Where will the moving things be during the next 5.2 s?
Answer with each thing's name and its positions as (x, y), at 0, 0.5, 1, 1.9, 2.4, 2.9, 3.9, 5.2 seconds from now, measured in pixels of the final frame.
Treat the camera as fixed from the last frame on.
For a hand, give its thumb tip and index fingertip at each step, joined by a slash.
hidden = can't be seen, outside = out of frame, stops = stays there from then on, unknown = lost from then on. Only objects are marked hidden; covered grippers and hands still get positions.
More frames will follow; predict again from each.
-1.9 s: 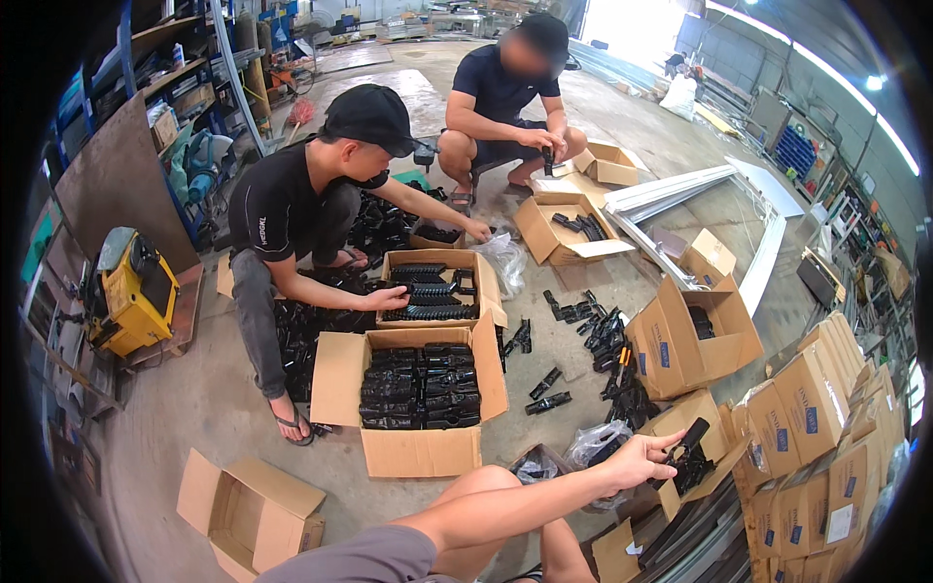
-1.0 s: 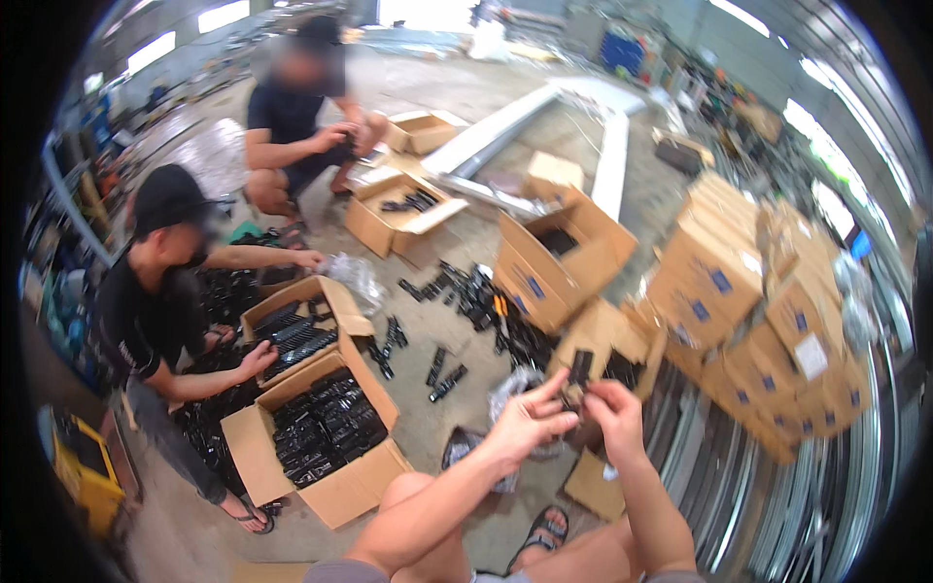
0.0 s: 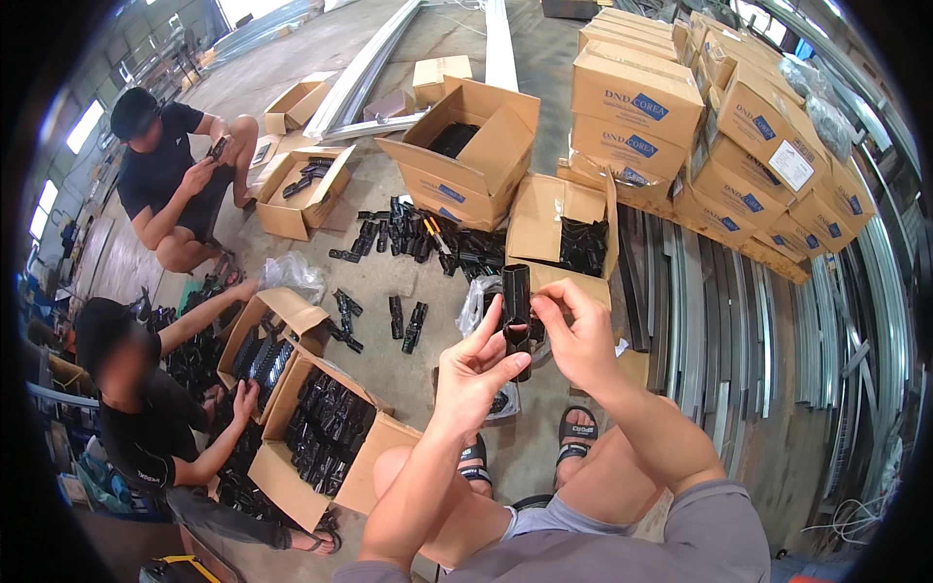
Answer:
black metal pipe joint: (516, 321) (511, 320) (513, 321) (513, 322) (460, 315) (507, 336) (457, 307) (464, 301)
left hand: (525, 362)/(496, 300) (522, 361)/(493, 297) (523, 363)/(494, 299) (496, 343)/(483, 290) (473, 320)/(468, 297) (515, 357)/(498, 335) (464, 346)/(446, 288) (463, 330)/(457, 278)
right hand: (538, 298)/(539, 299) (534, 310)/(539, 303) (537, 308)/(540, 302) (535, 315)/(533, 309) (497, 355)/(502, 321) (518, 332)/(509, 299) (507, 344)/(510, 350) (499, 313)/(501, 303)

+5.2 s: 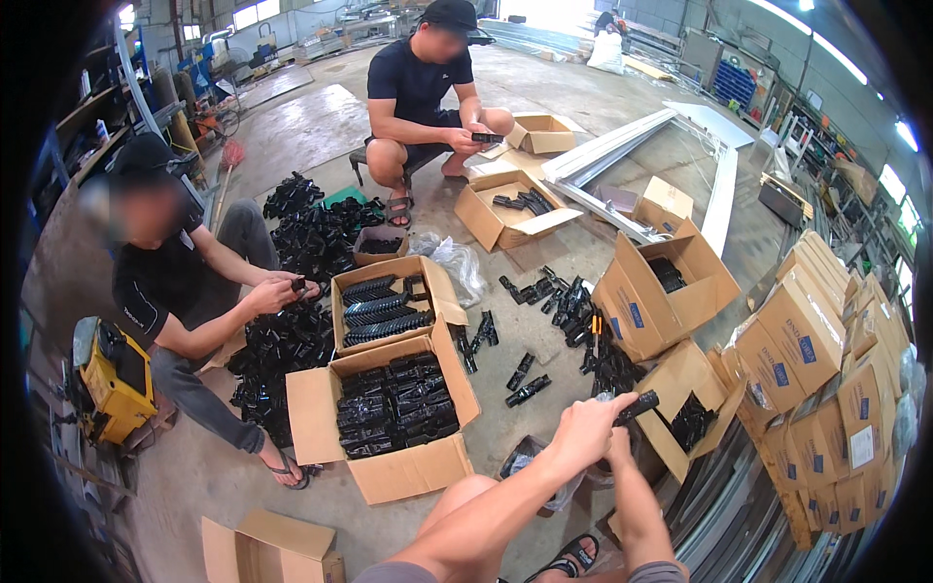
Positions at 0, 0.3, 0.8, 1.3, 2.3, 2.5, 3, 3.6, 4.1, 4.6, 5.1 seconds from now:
black metal pipe joint: (627, 411) (634, 412) (629, 461) (627, 461) (647, 450) (649, 453) (649, 457) (652, 456) (641, 385) (647, 391) (650, 392)
left hand: (608, 431)/(635, 392) (604, 438)/(631, 403) (601, 476)/(636, 438) (601, 475)/(633, 441) (620, 478)/(646, 434) (618, 479)/(647, 437) (619, 484)/(649, 441) (642, 479)/(655, 434) (631, 409)/(621, 368) (651, 411)/(636, 371) (652, 413)/(642, 371)
right hand: (601, 429)/(605, 422) (661, 417)/(666, 402) (645, 463)/(647, 453) (643, 467)/(645, 459) (677, 448)/(676, 429) (679, 450)/(679, 431) (678, 449)/(678, 431) (701, 423)/(677, 415) (538, 479)/(536, 477) (539, 492)/(539, 489) (550, 483)/(551, 480)

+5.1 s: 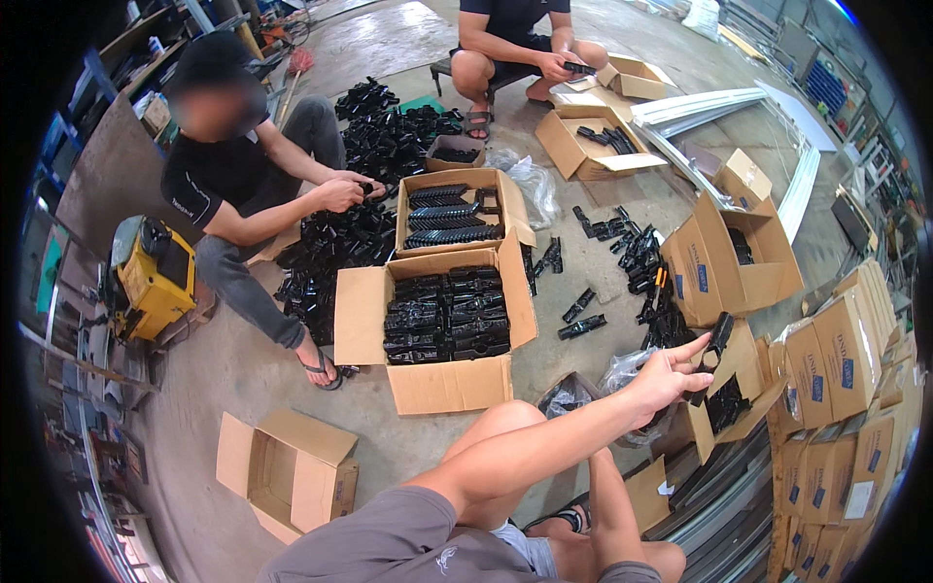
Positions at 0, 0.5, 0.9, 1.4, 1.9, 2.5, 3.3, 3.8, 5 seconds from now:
black metal pipe joint: (710, 357) (710, 363) (701, 374) (702, 410) (700, 415) (701, 424) (703, 420) (549, 307) hidden
small metal nut: hidden hidden (729, 381) (721, 409) (719, 414) (719, 428) hidden hidden hidden
left hand: (709, 379)/(706, 333) (709, 385)/(709, 337) (692, 399)/(696, 351) (686, 437)/(705, 387) (683, 443)/(704, 393) (679, 451)/(706, 401) (680, 445)/(705, 395) (524, 329)/(554, 294) (596, 347)/(593, 331)
right hand: (577, 429)/(579, 426) (627, 408)/(624, 403) (728, 393)/(732, 382) (720, 418)/(726, 411) (719, 421)/(723, 413) (728, 424)/(719, 426) (738, 424)/(713, 436) (757, 467)/(734, 482) (665, 454)/(656, 456)

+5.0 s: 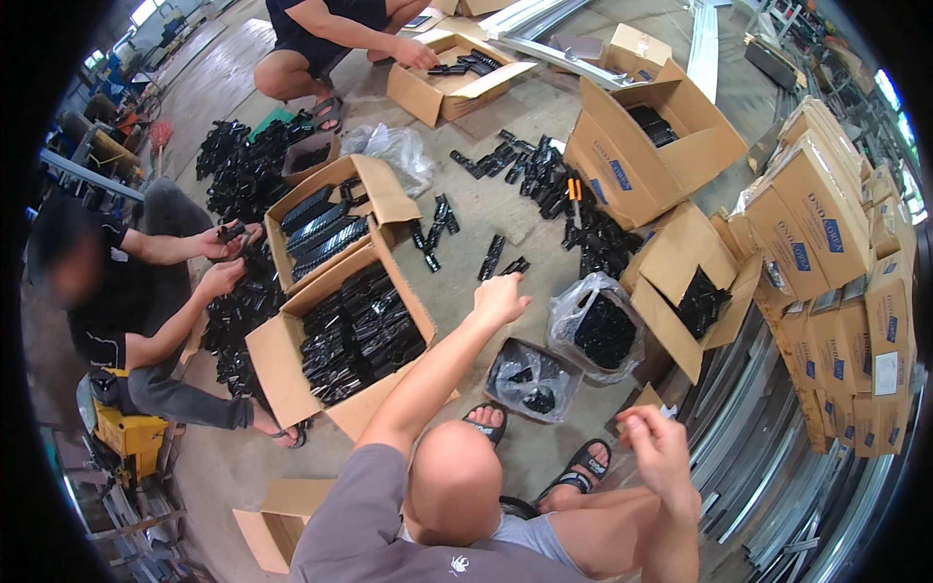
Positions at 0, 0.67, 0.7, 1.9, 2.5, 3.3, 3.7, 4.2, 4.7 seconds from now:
black metal pipe joint: (512, 271) (514, 280) (515, 278) (676, 390) (670, 392) (666, 397) (641, 344) (619, 330) (613, 334)
left hand: (525, 299)/(516, 281) (498, 284)/(496, 283) (498, 284)/(497, 283) (669, 394)/(670, 359) (640, 425)/(647, 388) (636, 428)/(646, 388) (599, 378)/(624, 309) (568, 357)/(597, 299) (580, 353)/(606, 301)
right hand: (636, 417)/(627, 419) (628, 434)/(629, 418) (628, 434)/(629, 418) (695, 375)/(687, 363) (681, 384)/(673, 362) (676, 392)/(667, 374) (657, 356)/(647, 353) (609, 334)/(608, 330) (612, 327)/(616, 316)

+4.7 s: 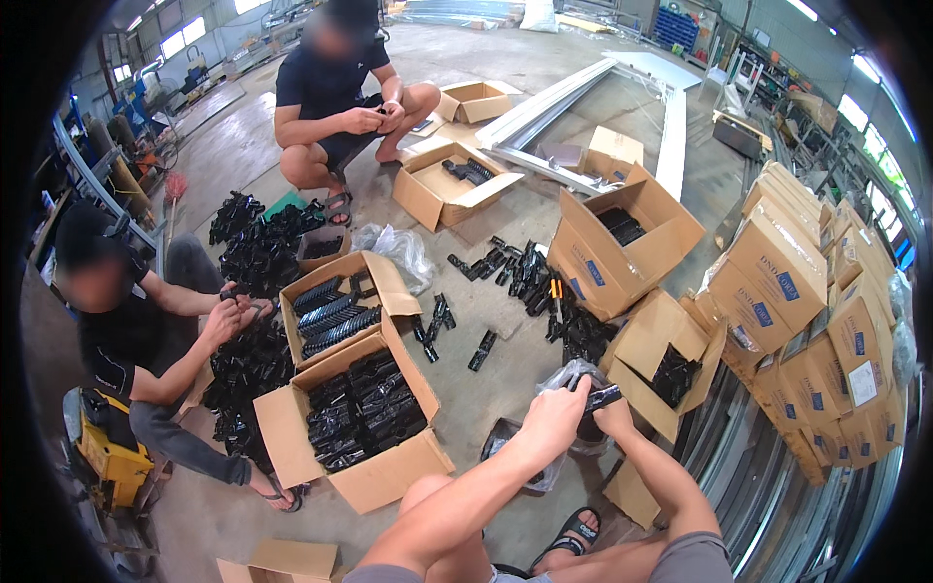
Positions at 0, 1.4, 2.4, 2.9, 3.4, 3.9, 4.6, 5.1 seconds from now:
black metal pipe joint: (595, 399) (623, 422) (630, 429) (635, 433) (648, 392) (643, 388) (643, 384) (636, 395)
left hand: (568, 419)/(589, 375) (594, 448)/(618, 407) (611, 458)/(631, 410) (621, 464)/(641, 412) (644, 425)/(638, 373) (640, 419)/(636, 370) (644, 417)/(636, 364) (633, 435)/(626, 373)
right hand: (598, 405)/(601, 396) (653, 410)/(644, 400) (660, 406)/(653, 395) (668, 405)/(656, 402) (580, 424)/(579, 406) (564, 427)/(560, 416) (578, 429)/(571, 417) (677, 406)/(675, 394)

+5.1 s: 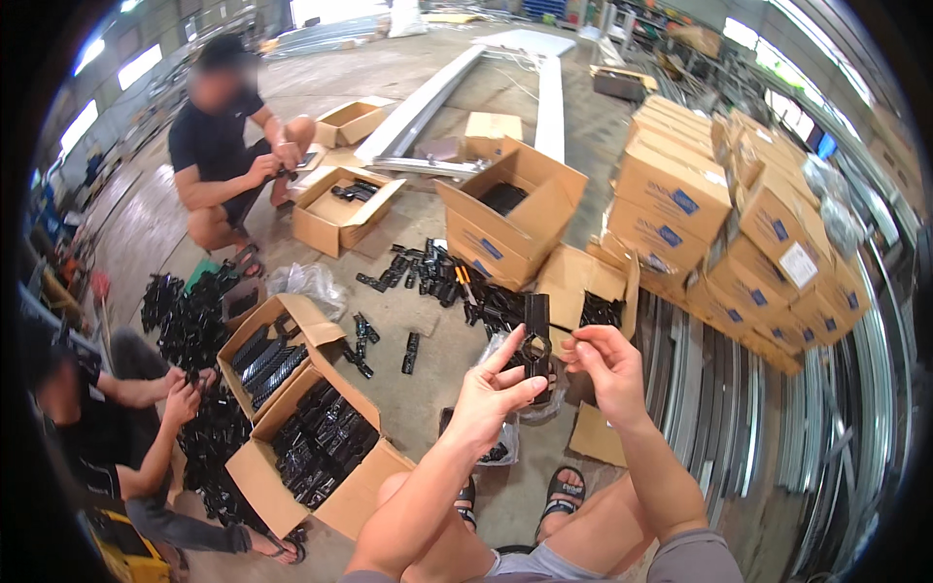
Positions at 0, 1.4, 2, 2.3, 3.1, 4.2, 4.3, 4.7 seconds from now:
black metal pipe joint: (536, 345) (559, 369) (545, 367) (553, 368) (575, 371) (555, 360) (560, 357) (509, 351)
left hand: (544, 382)/(522, 328) (561, 410)/(544, 349) (553, 411)/(536, 351) (556, 412)/(542, 351) (569, 412)/(564, 381) (541, 375)/(520, 337) (547, 370)/(542, 353) (530, 372)/(524, 351)
right hand: (582, 343)/(577, 333) (585, 356)/(584, 351) (572, 361)/(579, 362) (580, 360)/(585, 353) (595, 353)/(585, 366) (590, 358)/(588, 354) (583, 366)/(588, 354) (542, 389)/(549, 361)

